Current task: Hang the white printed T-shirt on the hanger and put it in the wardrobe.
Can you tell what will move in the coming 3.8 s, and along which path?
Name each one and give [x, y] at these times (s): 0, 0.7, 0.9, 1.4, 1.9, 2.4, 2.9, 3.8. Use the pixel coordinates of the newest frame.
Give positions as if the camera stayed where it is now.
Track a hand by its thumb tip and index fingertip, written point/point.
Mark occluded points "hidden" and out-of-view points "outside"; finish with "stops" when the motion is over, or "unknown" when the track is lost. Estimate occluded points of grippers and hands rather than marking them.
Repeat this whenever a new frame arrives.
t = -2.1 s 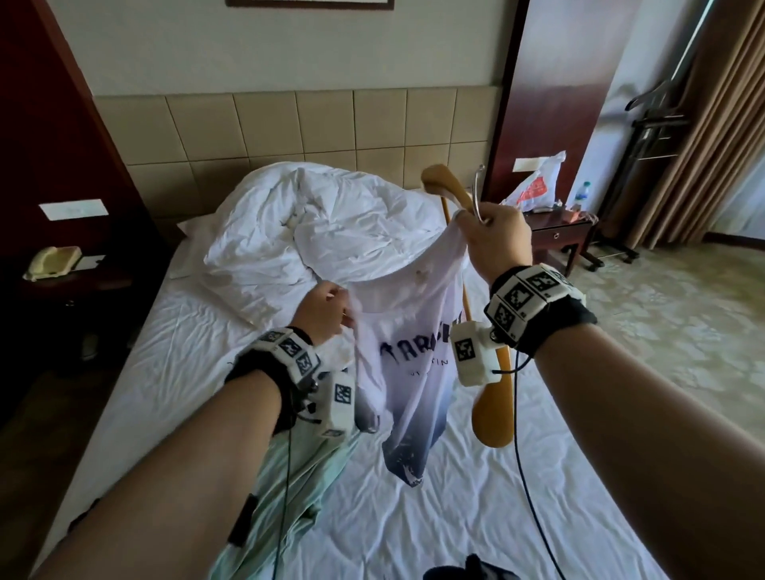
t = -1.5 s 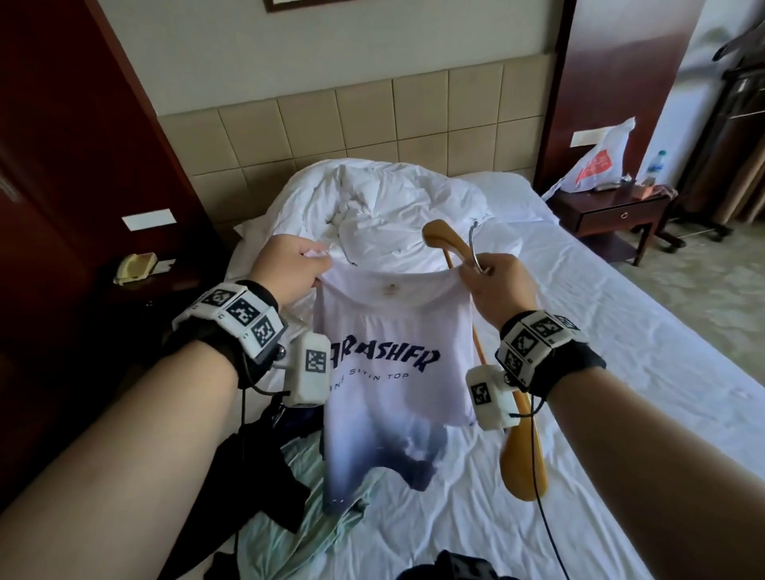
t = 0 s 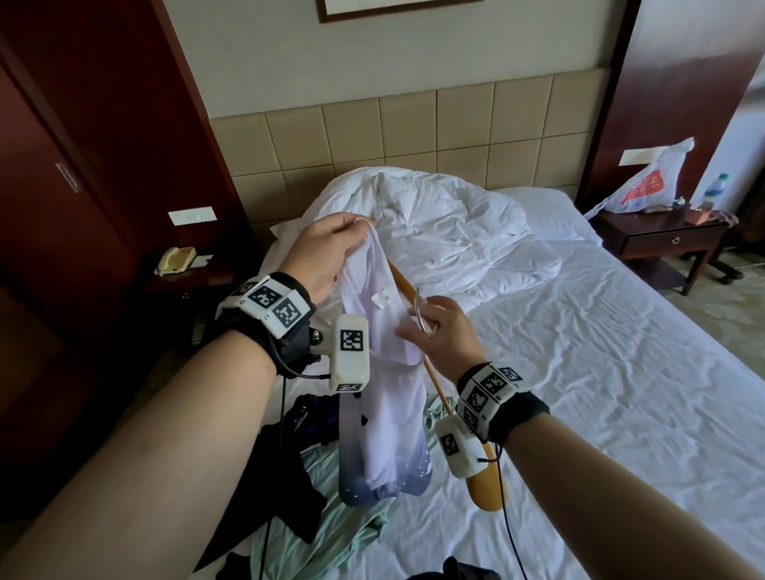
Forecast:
white printed T-shirt: [388, 377] [405, 374] [420, 378] [427, 378] [393, 395] [378, 350] [401, 369] [408, 373]
wooden hanger with metal hook: [442, 359] [485, 336] [512, 336] [517, 256] [519, 119] [441, 137] [445, 234] [437, 269]
left hand: [364, 227]/[374, 228] [352, 248]/[359, 246] [369, 265]/[368, 268] [391, 229]/[400, 236] [391, 228]/[392, 238] [334, 145]/[350, 170] [310, 193]/[321, 200] [267, 234]/[276, 234]
right hand: [396, 331]/[404, 315] [460, 291]/[456, 298] [489, 288]/[482, 296] [501, 230]/[494, 242] [551, 109]/[586, 46] [470, 149]/[465, 101] [466, 228]/[456, 210] [449, 266]/[444, 259]

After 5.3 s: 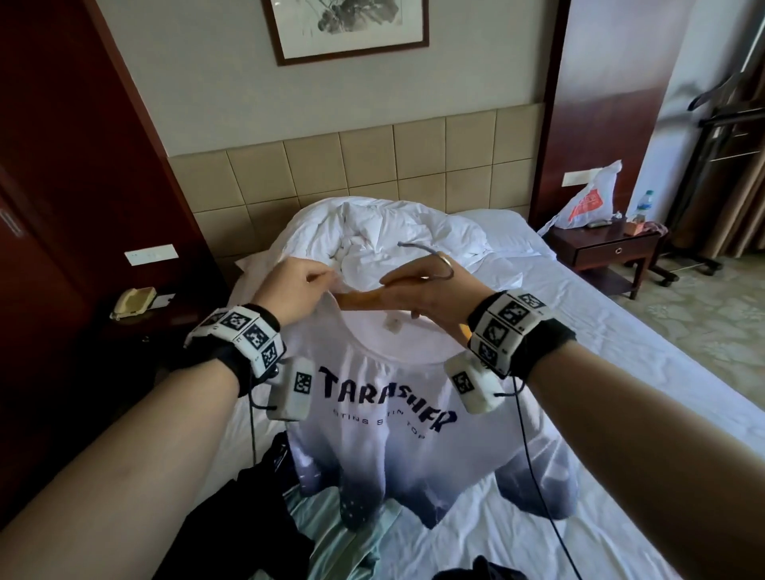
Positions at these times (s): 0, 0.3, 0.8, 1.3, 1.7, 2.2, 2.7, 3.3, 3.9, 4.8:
white printed T-shirt: [400, 419] [403, 427] [396, 423] [401, 410] [407, 413] [429, 420] [441, 423] [416, 418] [418, 411] [413, 400]
wooden hanger with metal hook: [400, 299] [403, 286] [411, 252] [420, 266] [431, 277] [446, 271] [449, 265] [451, 264] [454, 249] [443, 245]
left hand: [333, 273]/[336, 283] [373, 303]/[368, 304] [360, 281]/[348, 282] [368, 295]/[359, 295] [375, 302]/[368, 299] [361, 303]/[360, 324] [383, 313]/[377, 308] [354, 295]/[360, 304] [315, 281]/[323, 273] [304, 305]/[307, 307]
right hand: [376, 298]/[377, 289] [381, 279]/[388, 269] [441, 286]/[456, 247] [446, 302]/[460, 260] [447, 299]/[462, 271] [468, 296]/[477, 273] [474, 290]/[481, 274] [444, 284]/[464, 263] [450, 269]/[475, 256] [440, 261]/[458, 203]

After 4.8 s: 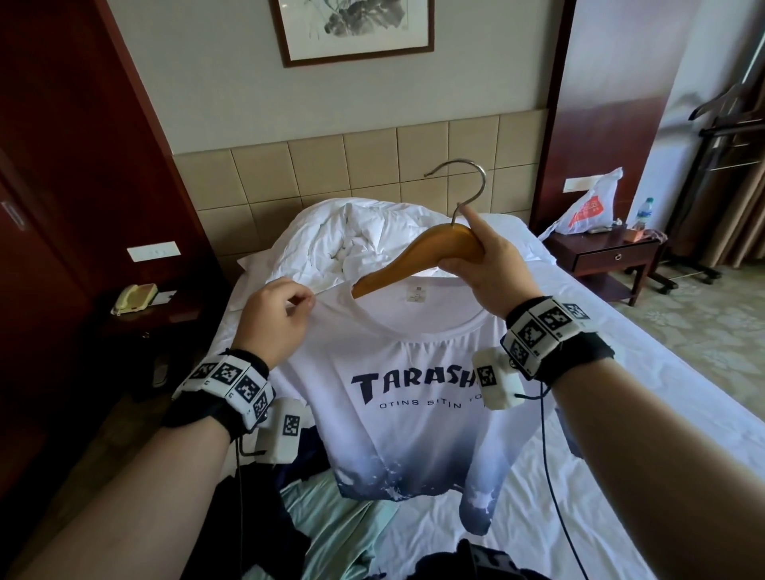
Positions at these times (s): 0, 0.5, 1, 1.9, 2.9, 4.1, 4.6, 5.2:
white printed T-shirt: [412, 395] [412, 415] [365, 390] [376, 384] [381, 389] [427, 396] [419, 410] [349, 456]
wooden hanger with metal hook: [445, 244] [404, 247] [362, 229] [339, 217] [356, 225] [436, 240] [441, 253] [349, 311]
left hand: [307, 300]/[311, 303] [384, 270]/[377, 234] [337, 250]/[327, 208] [314, 240]/[304, 206] [331, 248]/[326, 209] [318, 297]/[324, 286] [314, 305]/[310, 332] [324, 335]/[310, 299]
right hand: [441, 260]/[460, 204] [410, 257]/[420, 202] [483, 279]/[486, 259] [497, 265]/[489, 263] [414, 254]/[424, 223] [456, 255]/[476, 207] [462, 270]/[477, 219] [368, 327]/[376, 280]

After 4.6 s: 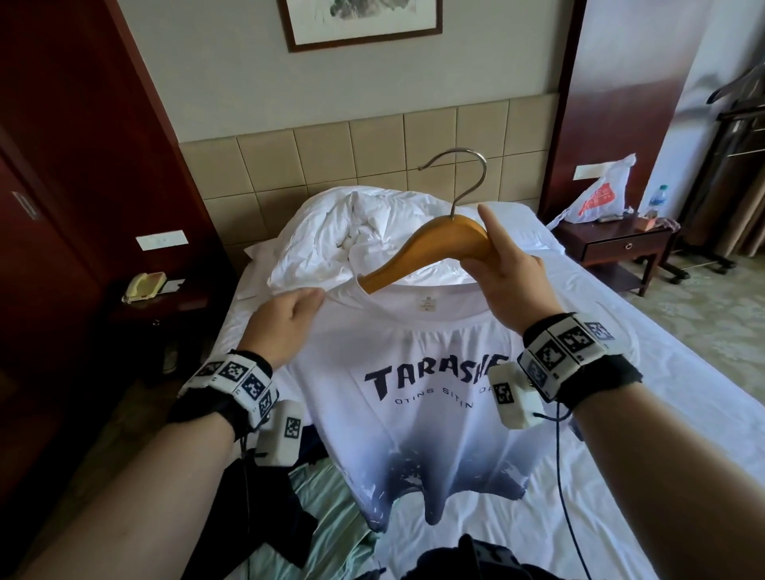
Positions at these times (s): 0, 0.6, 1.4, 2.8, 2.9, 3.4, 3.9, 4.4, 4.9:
white printed T-shirt: [424, 395] [355, 439] [349, 488] outside outside outside hidden hidden hidden
wooden hanger with metal hook: [447, 239] [355, 298] [362, 362] outside outside outside hidden hidden hidden
left hand: [320, 291]/[316, 318] [331, 321]/[316, 286] [325, 383]/[317, 353] outside outside outside unknown
right hand: [469, 257]/[484, 204] [374, 313]/[382, 267] [389, 391]/[403, 350] outside outside outside unknown

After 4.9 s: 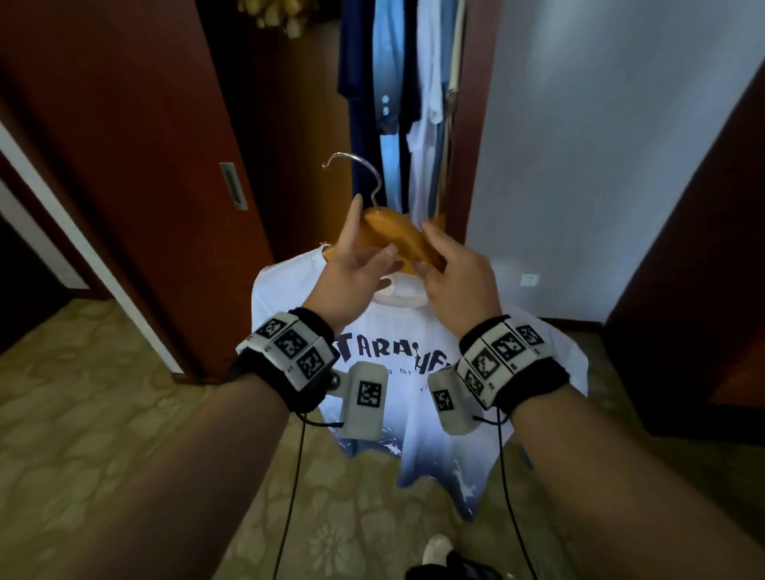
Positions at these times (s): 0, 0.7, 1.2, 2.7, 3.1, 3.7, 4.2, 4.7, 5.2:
white printed T-shirt: [406, 377] [371, 215] [352, 188] [321, 113] [329, 74] [339, 72] [345, 70] [344, 72] [330, 49]
wooden hanger with metal hook: [388, 233] [336, 86] [323, 60] outside outside outside outside outside outside
bunch of empty wooden hangers: [277, 14] [277, 14] [277, 14] [277, 14] [277, 14] [277, 14] outside outside outside
left hand: [393, 245]/[355, 195] [354, 89]/[314, 62] [338, 66]/[303, 44] outside outside outside outside outside outside
right hand: [419, 262]/[420, 219] [397, 151]/[401, 125] [364, 132]/[380, 94] [308, 53]/[327, 21] [310, 3]/outside [333, 3]/outside [340, 5]/outside [340, 4]/outside outside

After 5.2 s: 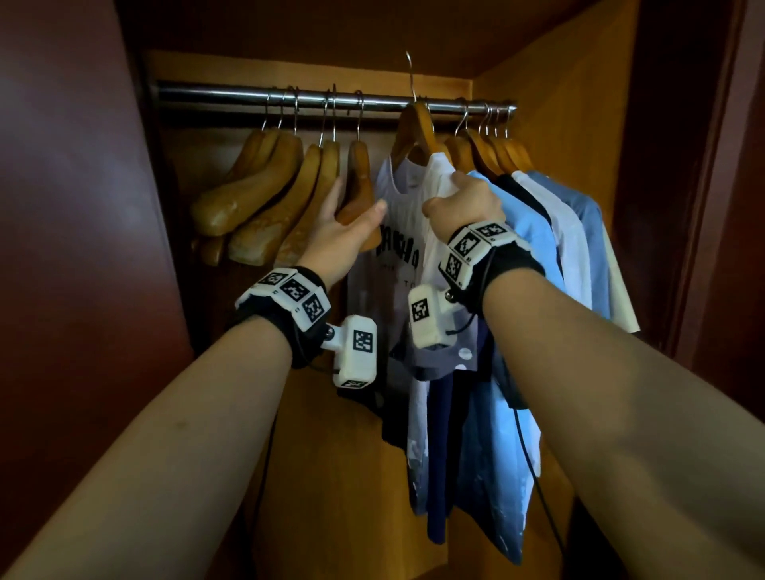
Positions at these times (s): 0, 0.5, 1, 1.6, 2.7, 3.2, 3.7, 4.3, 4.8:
white printed T-shirt: [400, 293] [404, 308] [408, 310] [407, 323] [423, 363] stops
wooden hanger with metal hook: [416, 129] [413, 146] [394, 154] [408, 163] stops
wooden hanger with crossbar: [359, 185] [361, 190] [361, 186] [360, 191] [385, 182] [391, 187] [381, 182] [371, 152] [414, 182]
bunch of empty wooden hangers: [273, 197] [271, 201] [270, 200] [273, 199] [309, 198] [314, 201] [307, 204] [296, 194] [303, 195]
left hand: [380, 202]/[339, 174] [382, 209]/[344, 181] [376, 207]/[337, 182] [375, 208]/[337, 181] [364, 242]/[355, 222] [371, 251]/[346, 224] [367, 250]/[343, 220] [365, 247]/[330, 202] [394, 252]/[388, 235]
right hand: [436, 196]/[451, 178] [423, 202]/[432, 199] [415, 206]/[426, 206] [434, 183]/[438, 212] [386, 220]/[380, 218] [388, 230]/[400, 221] [381, 230]/[399, 196] [371, 197]/[387, 167] [429, 277]/[457, 225]

